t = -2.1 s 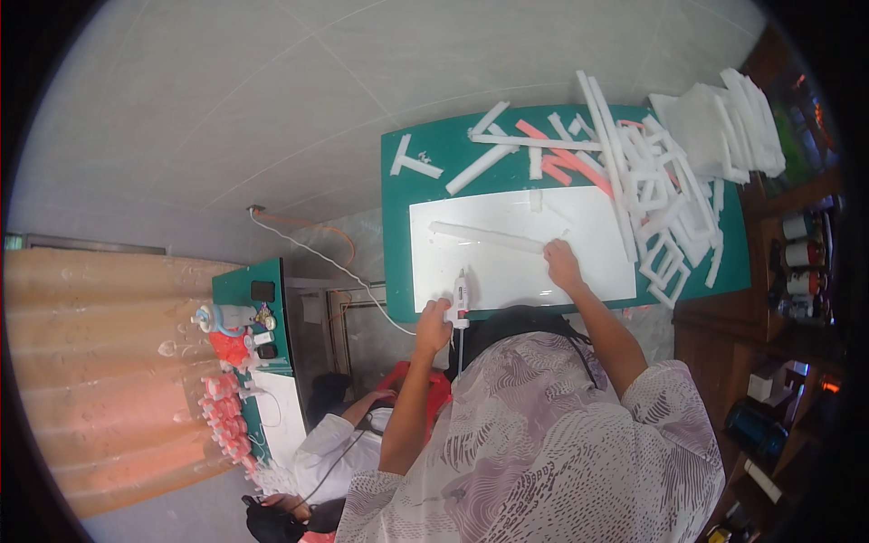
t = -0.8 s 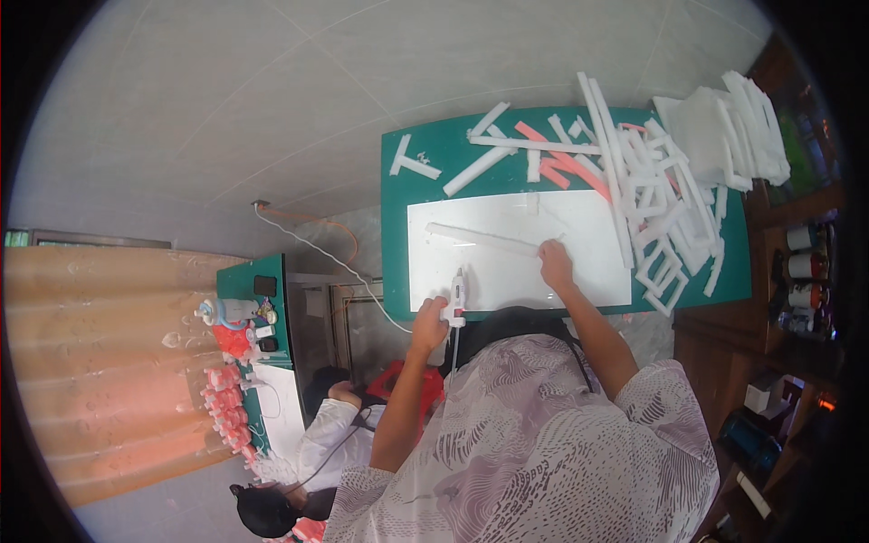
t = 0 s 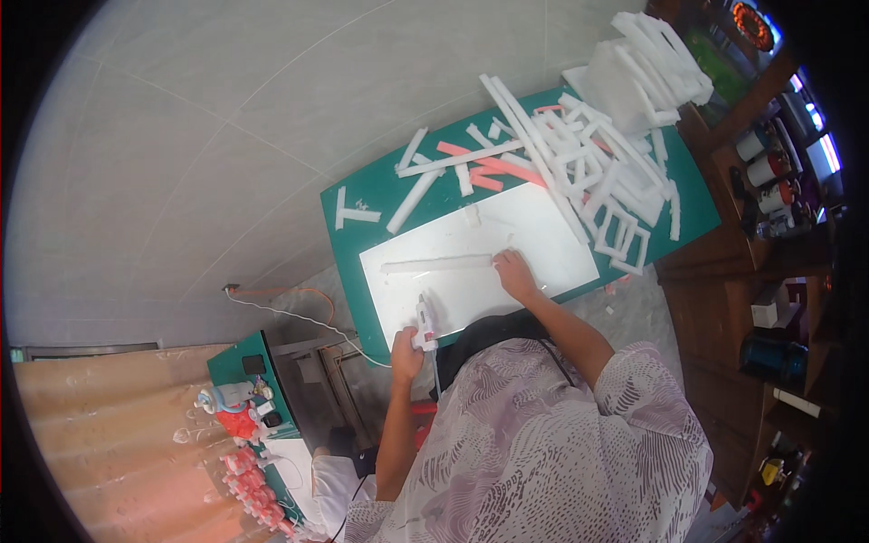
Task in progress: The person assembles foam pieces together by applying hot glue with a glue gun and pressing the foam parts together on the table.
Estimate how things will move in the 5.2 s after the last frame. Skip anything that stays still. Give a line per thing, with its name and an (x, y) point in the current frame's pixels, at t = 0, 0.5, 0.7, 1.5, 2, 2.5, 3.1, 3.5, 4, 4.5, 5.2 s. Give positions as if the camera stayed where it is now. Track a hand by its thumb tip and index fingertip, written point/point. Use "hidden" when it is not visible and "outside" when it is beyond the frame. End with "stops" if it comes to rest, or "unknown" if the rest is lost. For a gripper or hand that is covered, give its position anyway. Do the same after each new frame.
white hot glue gun: (425, 329) (425, 328) (427, 328) (425, 332) (385, 344) (371, 337) (386, 300) (407, 319) (418, 316) (417, 316) (436, 304)
left hand: (416, 348)/(414, 331) (416, 349)/(414, 332) (418, 350)/(416, 333) (422, 352)/(418, 336) (398, 354)/(390, 350) (382, 349)/(373, 343) (390, 314)/(382, 305) (394, 331)/(399, 316) (405, 334)/(406, 318) (404, 335)/(402, 312) (436, 310)/(430, 292)
right hand: (497, 266)/(496, 262) (497, 260)/(498, 260) (499, 260)/(500, 260) (500, 260)/(501, 256) (504, 261)/(497, 248) (499, 264)/(499, 261) (500, 274)/(498, 260) (510, 282)/(505, 268) (542, 285)/(540, 282) (642, 235)/(645, 229) (623, 246)/(637, 228)

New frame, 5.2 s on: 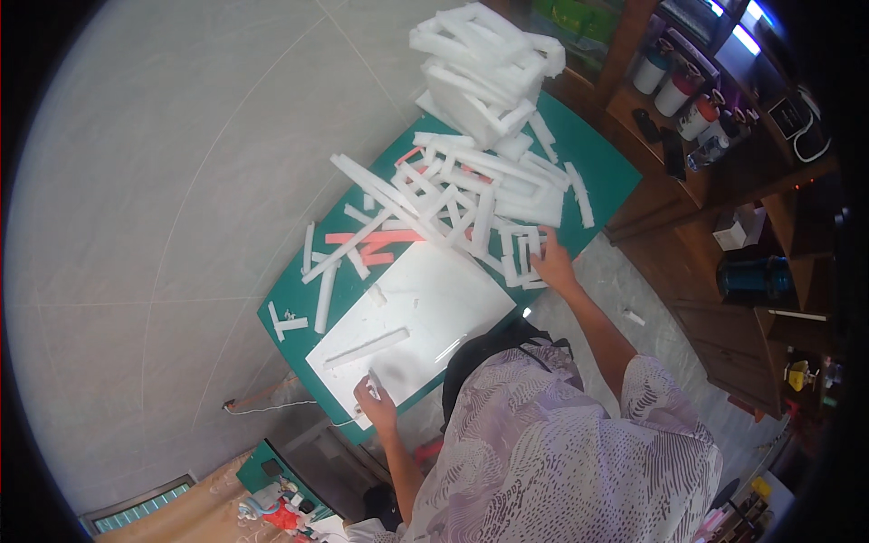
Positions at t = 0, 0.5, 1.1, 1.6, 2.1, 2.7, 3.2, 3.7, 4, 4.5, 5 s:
small white foam frame: (520, 255) (473, 289) (460, 315) (458, 321) (458, 323) (457, 329) (460, 327) (433, 339) (408, 345) (385, 350) (425, 326)
left hand: (380, 389)/(368, 377) (466, 323)/(446, 303) (459, 332)/(447, 315) (458, 336)/(448, 315) (456, 337)/(448, 316) (442, 335)/(436, 318) (435, 333)/(436, 317) (411, 343)/(415, 329) (386, 353)/(396, 339) (366, 361)/(375, 347) (412, 345)/(405, 330)
right hand: (532, 258)/(542, 231) (497, 297)/(499, 259) (479, 314)/(466, 286) (476, 316)/(472, 296) (473, 321)/(469, 299) (484, 301)/(467, 276) (460, 314)/(446, 303) (504, 255)/(499, 254) (556, 212)/(549, 209) (588, 205)/(584, 194) (465, 317)/(449, 278)

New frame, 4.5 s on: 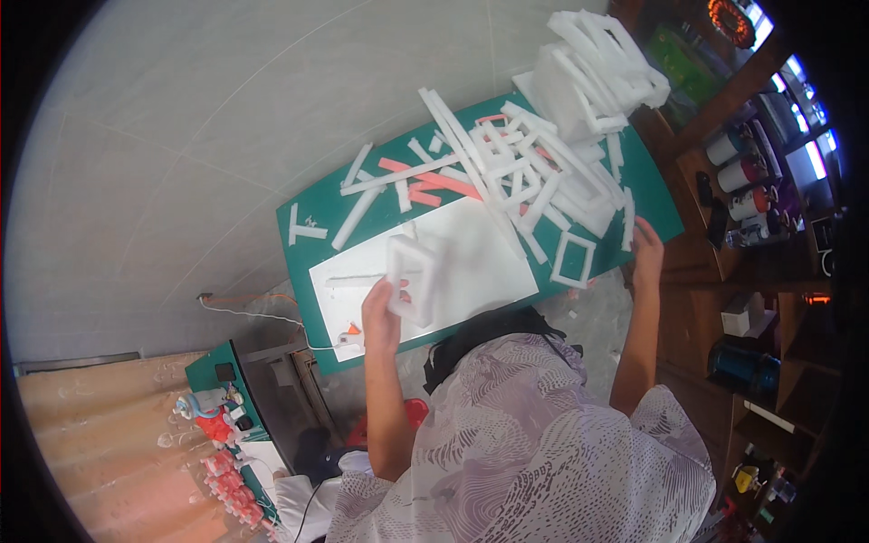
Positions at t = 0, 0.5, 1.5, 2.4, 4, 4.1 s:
small white foam frame: (410, 281) (464, 268) (567, 241) stops
left hand: (386, 285)/(398, 275) (440, 285)/(436, 270) (450, 308)/(451, 301) (446, 335)/(441, 325) (400, 348)/(400, 335) (400, 347)/(400, 334)
right hand: (635, 229)/(635, 219) (506, 275)/(500, 235) (580, 261)/(596, 248) (515, 228)/(514, 209) (539, 283)/(563, 260) (539, 279)/(562, 254)

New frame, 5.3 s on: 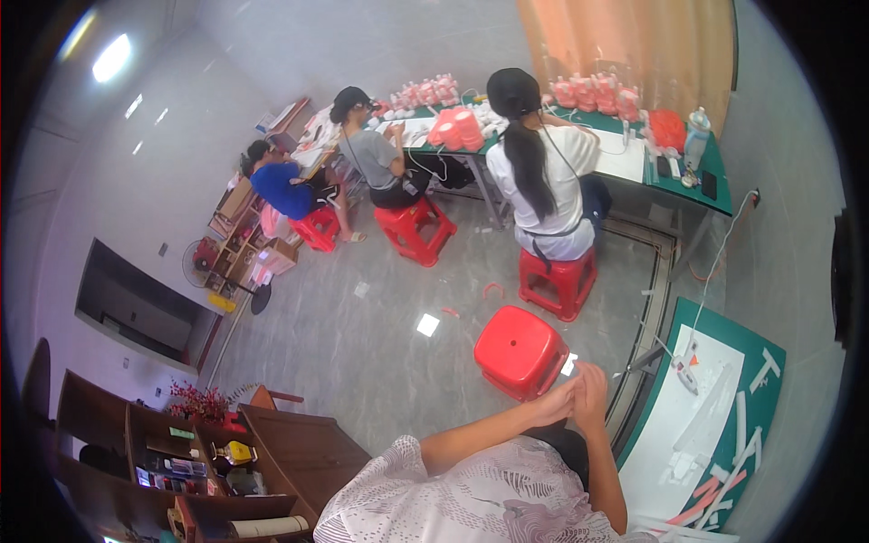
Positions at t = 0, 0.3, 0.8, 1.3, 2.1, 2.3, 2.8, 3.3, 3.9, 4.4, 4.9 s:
white hot glue gun: (686, 372) (686, 372) (686, 372) (686, 372) (683, 377) (671, 387) (682, 376) (679, 371) (682, 363) (690, 369) (690, 369)
left hand: (580, 378)/(600, 387) (594, 403)/(614, 386) (497, 393)/(504, 386) (535, 392)/(537, 386) (664, 371)/(680, 368) (666, 373)/(677, 375) (674, 358)/(679, 362) (668, 345)/(678, 356) (667, 345)/(680, 351) (644, 395)/(652, 402) (638, 411)/(644, 418)
right hand: (579, 382)/(582, 363) (616, 376)/(590, 367) (594, 402)/(576, 389) (637, 470)/(634, 461) (627, 507)/(628, 499) (630, 504)/(631, 497) (648, 464)/(648, 459) (647, 474)/(646, 469) outside unknown

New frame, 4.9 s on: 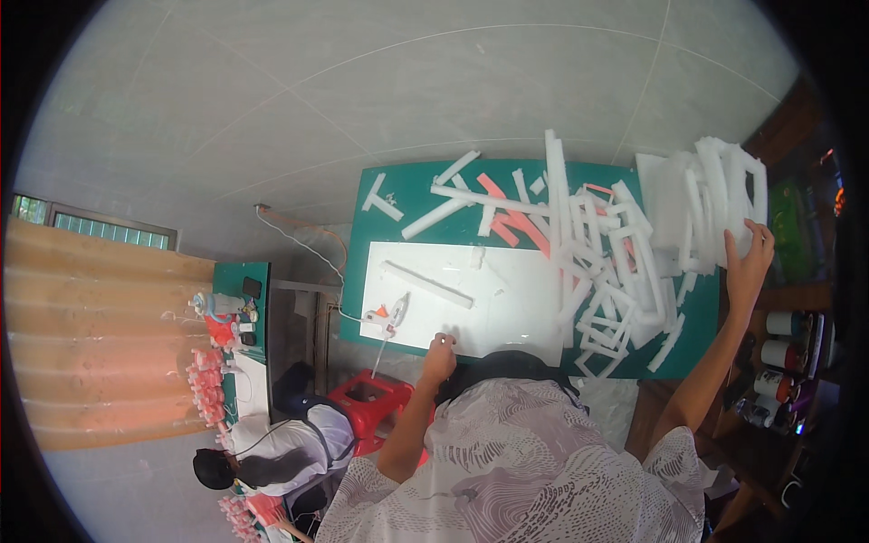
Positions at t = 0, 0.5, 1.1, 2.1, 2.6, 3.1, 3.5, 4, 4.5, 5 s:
thick white foam frame: (740, 193) (697, 211) (499, 343) (429, 382) (474, 384) (520, 392) (533, 357) (371, 245) (467, 338) (506, 332)
left hand: (448, 353)/(453, 343) (458, 338)/(461, 325) (493, 360)/(502, 327) (434, 386)/(443, 372) (476, 403)/(487, 373) (515, 397)/(525, 377) (522, 349)/(531, 321) (341, 229)/(351, 206) (477, 324)/(485, 304) (517, 327)/(531, 299)
right hand: (732, 233)/(747, 220) (667, 273)/(690, 251) (502, 362)/(513, 345) (428, 394)/(441, 386) (472, 383)/(483, 377) (699, 416)/(691, 413) (531, 398)/(539, 375) (536, 378)/(541, 375) (507, 372)/(512, 366) (511, 368)/(519, 350)

